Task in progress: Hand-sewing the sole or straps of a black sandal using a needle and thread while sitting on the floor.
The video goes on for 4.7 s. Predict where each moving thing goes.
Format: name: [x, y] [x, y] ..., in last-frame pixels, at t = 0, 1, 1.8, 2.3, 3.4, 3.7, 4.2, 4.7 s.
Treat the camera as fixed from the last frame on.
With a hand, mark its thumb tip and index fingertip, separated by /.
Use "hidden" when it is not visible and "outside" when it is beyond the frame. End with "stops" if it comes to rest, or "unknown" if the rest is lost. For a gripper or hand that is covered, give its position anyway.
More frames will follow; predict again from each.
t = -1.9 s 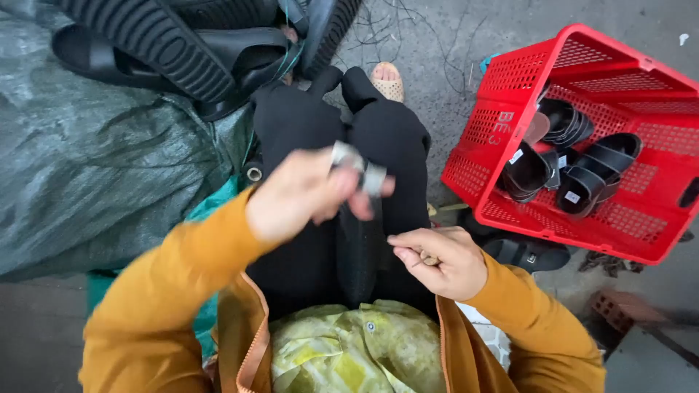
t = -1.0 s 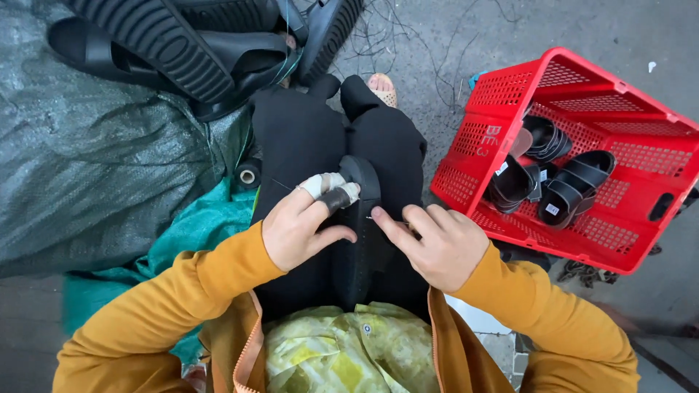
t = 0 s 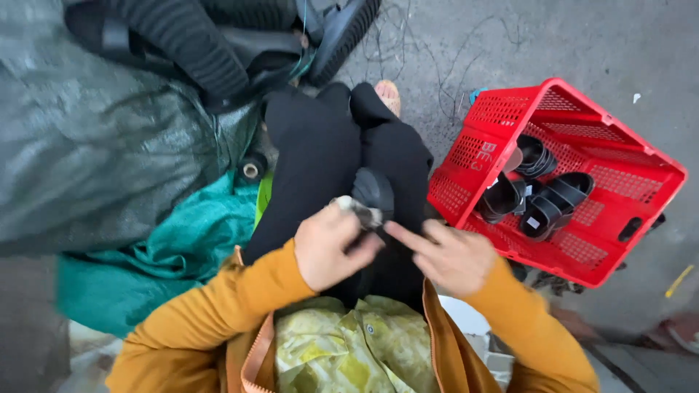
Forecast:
wooden-handled sewing awl: [409, 240] [426, 263] [418, 223] [418, 227] [411, 224] [415, 224] [393, 222] hidden
black sewing thread: hidden hidden [307, 181] hidden hidden [293, 186] hidden hidden
left hand: [385, 238]/[355, 241] [363, 214]/[380, 192] [376, 230]/[368, 189] [375, 234]/[367, 193] [375, 236]/[365, 198] [372, 235]/[360, 202] [364, 237]/[338, 230] [373, 222]/[356, 216]
right hand: [418, 247]/[392, 223] [407, 257]/[404, 249] [414, 226]/[387, 207] [419, 228]/[386, 213] [403, 235]/[384, 214] [409, 233]/[379, 215] [392, 225]/[388, 215] [425, 235]/[399, 229]

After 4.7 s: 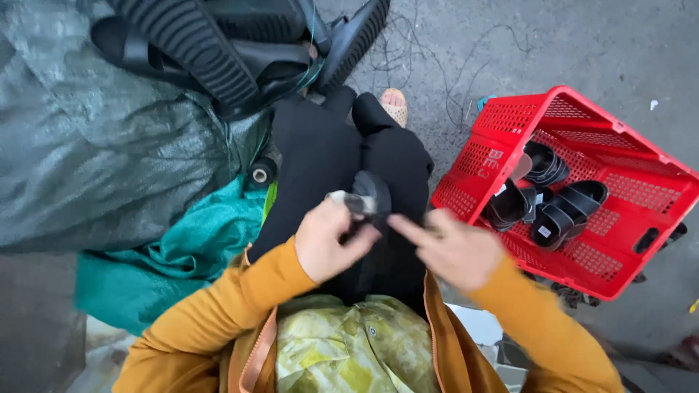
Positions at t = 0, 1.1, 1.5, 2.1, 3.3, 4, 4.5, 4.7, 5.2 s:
black sandal: [369, 231] [398, 256] [398, 256] [375, 237] [365, 231] [378, 223] [380, 231] stops
wooden-handled sewing awl: hidden [426, 256] [426, 242] [425, 218] [415, 220] [554, 228] [415, 235] [409, 233] [429, 261]
black sewing thread: hidden hidden [340, 176] hidden hidden hidden [389, 185] [398, 172] [387, 219]
left hand: [376, 227]/[360, 220] [348, 202]/[367, 183] [328, 113]/[324, 136] [376, 233]/[370, 194] [365, 233]/[360, 211] [375, 236]/[369, 240] [369, 227]/[371, 238] [353, 218]/[369, 230] [375, 178]/[377, 210]
right hand: [427, 240]/[402, 234] [408, 247]/[407, 242] [390, 249]/[397, 248] [420, 222]/[390, 209] [407, 232]/[388, 215] [576, 227]/[578, 201] [398, 235]/[393, 205] [403, 222]/[397, 219] [410, 246]/[398, 241]

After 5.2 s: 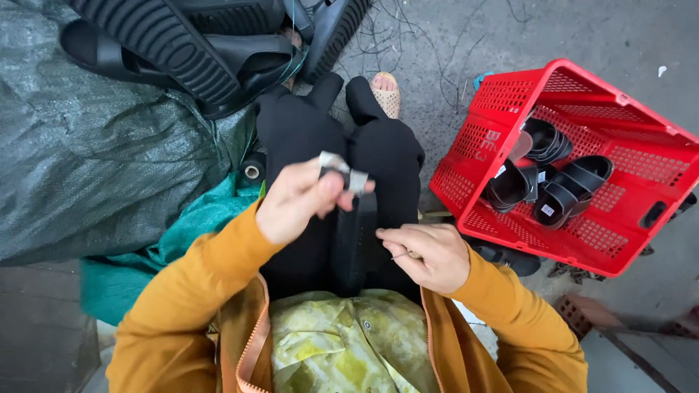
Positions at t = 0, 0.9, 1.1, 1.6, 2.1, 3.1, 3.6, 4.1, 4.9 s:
wooden-handled sewing awl: [411, 253] [414, 256] [390, 248] [390, 242] [390, 237] [416, 218] [404, 219] [390, 215] [381, 211]
black sewing thread: [358, 218] [295, 189] [284, 184] hidden hidden [326, 200] hidden hidden hidden
left hand: [339, 178]/[349, 210] [372, 228]/[368, 179] [370, 230]/[356, 172] [356, 225]/[326, 192] [290, 181]/[323, 197] [252, 158]/[244, 128] [365, 230]/[359, 176] [360, 235]/[355, 181] [345, 232]/[332, 224]
right hand: [391, 240]/[378, 237] [396, 242]/[385, 235] [384, 217]/[360, 210] [363, 189]/[354, 175] [380, 211]/[364, 201] [405, 221]/[382, 204] [402, 224]/[376, 202] [380, 216]/[364, 200] [385, 222]/[375, 201]

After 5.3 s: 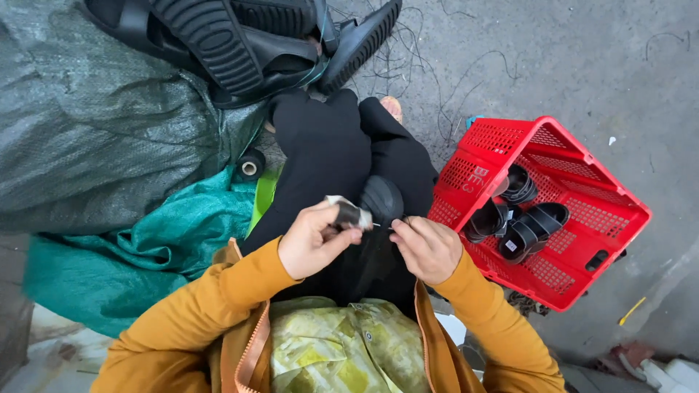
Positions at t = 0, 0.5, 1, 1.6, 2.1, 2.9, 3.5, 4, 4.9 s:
wooden-handled sewing awl: [393, 228] [390, 228] [417, 234] [398, 226] [388, 226] [430, 235] [402, 223] [415, 243] [408, 241]
left hand: [360, 234]/[364, 224] [363, 254]/[369, 256] [379, 227]/[374, 214] [383, 238]/[380, 203] [328, 172]/[321, 111] [363, 222]/[363, 209] [369, 228]/[363, 209] [363, 220]/[358, 210] [349, 217]/[332, 220]
right hand: [394, 235]/[391, 217] [392, 236]/[390, 218] [416, 240]/[410, 241] [400, 230]/[383, 216] [389, 236]/[386, 219] [419, 242]/[393, 218] [402, 219]/[397, 204] [398, 242]/[400, 244] [392, 251]/[385, 247]

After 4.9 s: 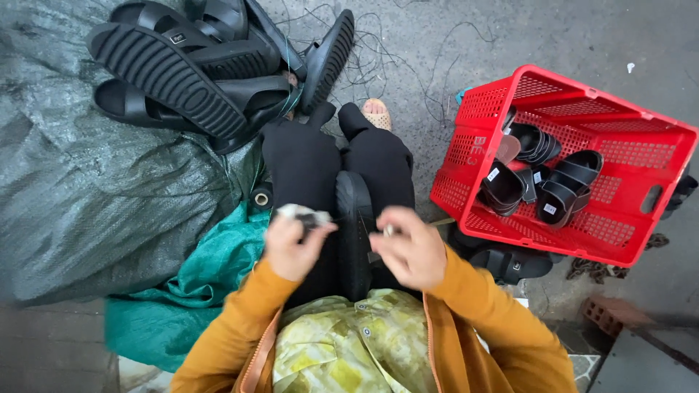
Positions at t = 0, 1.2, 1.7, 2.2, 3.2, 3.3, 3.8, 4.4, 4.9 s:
black sandal: [354, 234] [354, 234] [354, 234] [354, 234] [354, 234] [354, 234] [354, 234] [354, 234] [361, 221]
wooden-handled sewing awl: [390, 230] [427, 202] [433, 227] [423, 227] [379, 227] [368, 227] [363, 222] [425, 220] [428, 219]
red-handled thread snips: hidden hidden [414, 241] [410, 218] [367, 210] [361, 209] [357, 202] [420, 232] [419, 229]
black sewing thread: [356, 223] [358, 217] hidden hidden [336, 210] [334, 211] hidden hidden hidden
left hand: [334, 223]/[319, 229] [312, 237]/[299, 220] [393, 228]/[383, 221] [371, 209]/[366, 201] [327, 214]/[320, 196] [331, 220]/[317, 218] [325, 221]/[314, 217] [334, 241]/[300, 196] [348, 228]/[340, 197]
right hand: [378, 244]/[369, 242] [420, 211]/[413, 212] [424, 251]/[430, 251] [421, 227]/[414, 206] [368, 217]/[363, 195] [363, 212]/[356, 192] [371, 204]/[360, 192] [421, 242]/[421, 232] [422, 237]/[423, 233]

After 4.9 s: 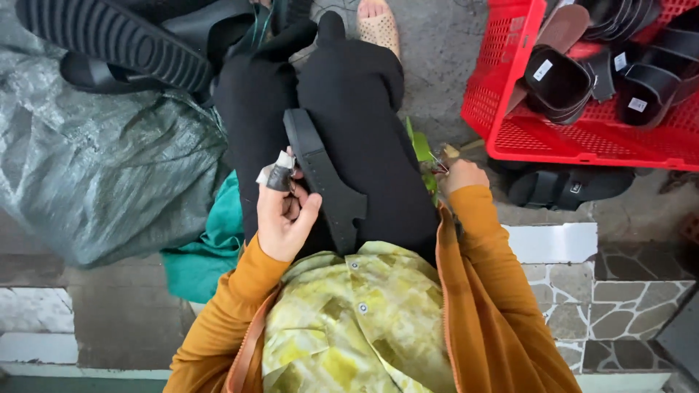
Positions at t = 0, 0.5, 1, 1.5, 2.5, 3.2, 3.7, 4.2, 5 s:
black sandal: [325, 183] [322, 179] [321, 170] [322, 187] [305, 141] [295, 182] [329, 178] [505, 166] [573, 210]
wooden-handled sewing awl: [450, 153] [421, 190] [383, 196] [399, 185] [368, 137] [382, 173] [391, 197] [510, 205] [598, 236]
red-handled thread snips: [439, 167] hidden hidden hidden hidden hidden hidden hidden [479, 202]
left hand: [316, 192]/[296, 155] [354, 227]/[290, 168] [331, 208]/[300, 164] [301, 183]/[295, 172] [299, 165]/[300, 131] [275, 146]/[291, 115] [296, 159]/[321, 135] [271, 164]/[300, 154] [304, 174]/[318, 166]
right hand: [442, 177]/[446, 170] [391, 181]/[387, 158] [355, 197]/[352, 184] [370, 186]/[369, 170] [330, 142]/[324, 128] [335, 218]/[318, 225] [349, 185]/[369, 154] [524, 185]/[555, 172] [586, 227]/[602, 228]

